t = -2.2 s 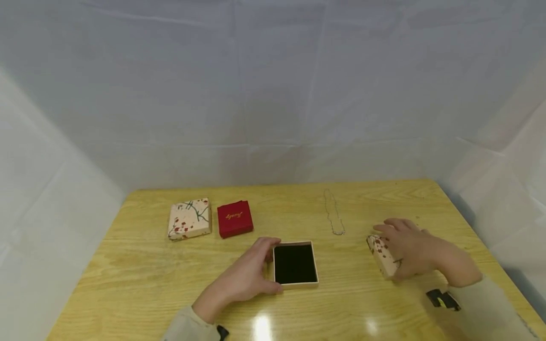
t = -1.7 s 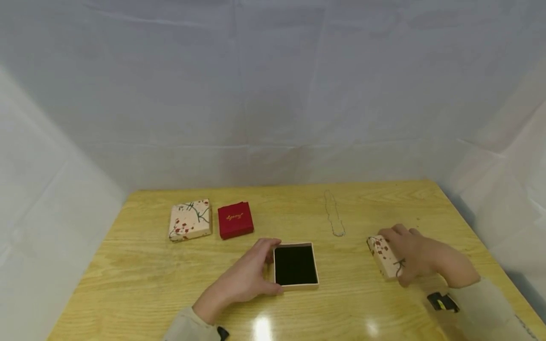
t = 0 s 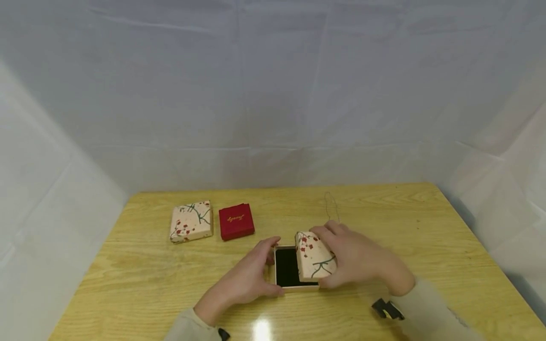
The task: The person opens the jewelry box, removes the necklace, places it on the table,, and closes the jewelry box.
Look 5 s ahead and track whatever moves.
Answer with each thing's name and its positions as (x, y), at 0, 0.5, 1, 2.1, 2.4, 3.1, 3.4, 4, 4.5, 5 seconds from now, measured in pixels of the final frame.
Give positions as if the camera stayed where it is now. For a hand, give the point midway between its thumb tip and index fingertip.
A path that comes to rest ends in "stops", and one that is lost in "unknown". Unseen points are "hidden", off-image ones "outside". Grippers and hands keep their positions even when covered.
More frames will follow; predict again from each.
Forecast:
cream floral box lid: (317, 255) (301, 260) (296, 262) (294, 266) (295, 267) (295, 267) (296, 268) (301, 258) (307, 233) (302, 213)
cream box base with black lining: (293, 268) (280, 269) (288, 288) hidden hidden hidden hidden hidden hidden hidden
left hand: (276, 259) (276, 258) (274, 259) (274, 263) (275, 263) (275, 264) (275, 264) (275, 256) (271, 255) (265, 264)
right hand: (305, 253) (291, 257) (286, 259) (283, 262) (283, 263) (292, 263) (293, 263) (298, 254) (302, 231) (297, 212)

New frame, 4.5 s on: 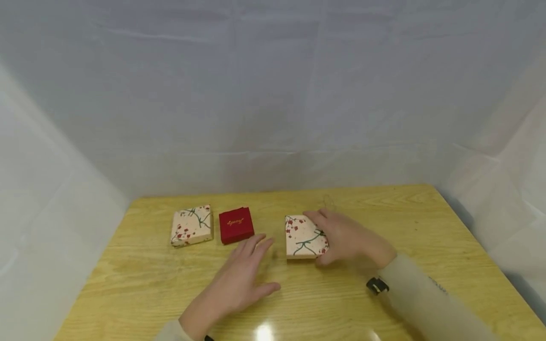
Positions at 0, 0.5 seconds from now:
cream floral box lid: (305, 236) (301, 216)
right hand: (302, 234) (296, 215)

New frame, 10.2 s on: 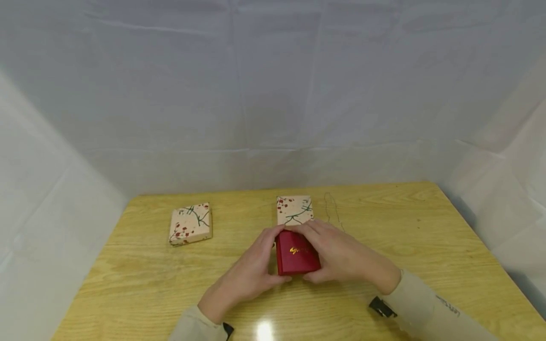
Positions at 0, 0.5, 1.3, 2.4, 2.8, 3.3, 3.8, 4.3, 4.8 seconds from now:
red box cover with gold lettering: (299, 252) (298, 251) (298, 250) (299, 251) (298, 251) (300, 250) (306, 249) (312, 248) (316, 249)
left hand: (282, 248) (281, 247) (281, 246) (281, 246) (280, 246) (280, 245) (277, 243) (273, 240) (267, 239)
right hand: (288, 250) (287, 250) (288, 248) (289, 248) (289, 248) (291, 248) (296, 247) (303, 247) (308, 246)

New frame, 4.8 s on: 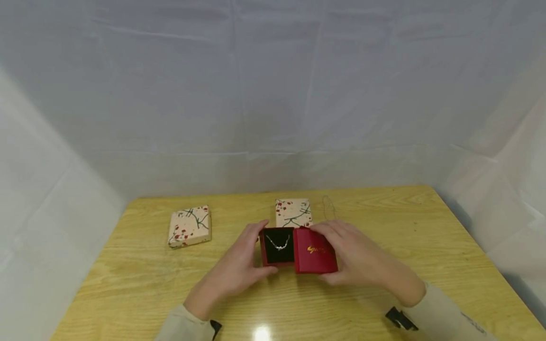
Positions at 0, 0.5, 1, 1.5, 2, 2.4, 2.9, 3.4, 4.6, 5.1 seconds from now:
red box cover with gold lettering: (315, 251) (324, 248) (343, 247) (367, 253) (390, 262) (400, 269) (404, 272) stops
red jewelry box tray: (278, 247) (280, 250) (280, 255) (283, 262) (284, 269) (285, 272) (285, 273) (286, 275) (286, 277) (288, 279)
black insert pad with silver necklace: (279, 246) (281, 249) (281, 254) (283, 261) (285, 267) (285, 270) (285, 271) (286, 273) stops
left hand: (266, 241) (266, 244) (266, 249) (269, 256) (271, 263) (272, 265) (272, 268) (272, 273) (270, 273) (273, 277)
right hand: (306, 249) (314, 246) (333, 246) (355, 252) (376, 262) (387, 267) (392, 269) (392, 272) (306, 257) (290, 266)

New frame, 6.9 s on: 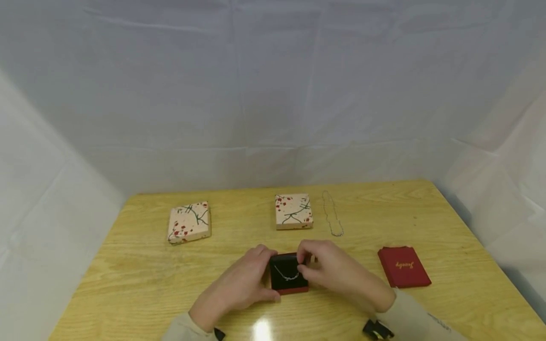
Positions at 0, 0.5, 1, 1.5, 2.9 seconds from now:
black insert pad with silver necklace: (289, 271) (290, 261) (290, 253) stops
left hand: (272, 272) (272, 271) (275, 256) (273, 248) (270, 245)
right hand: (292, 264) (296, 250) (296, 242) (293, 239) (281, 247)

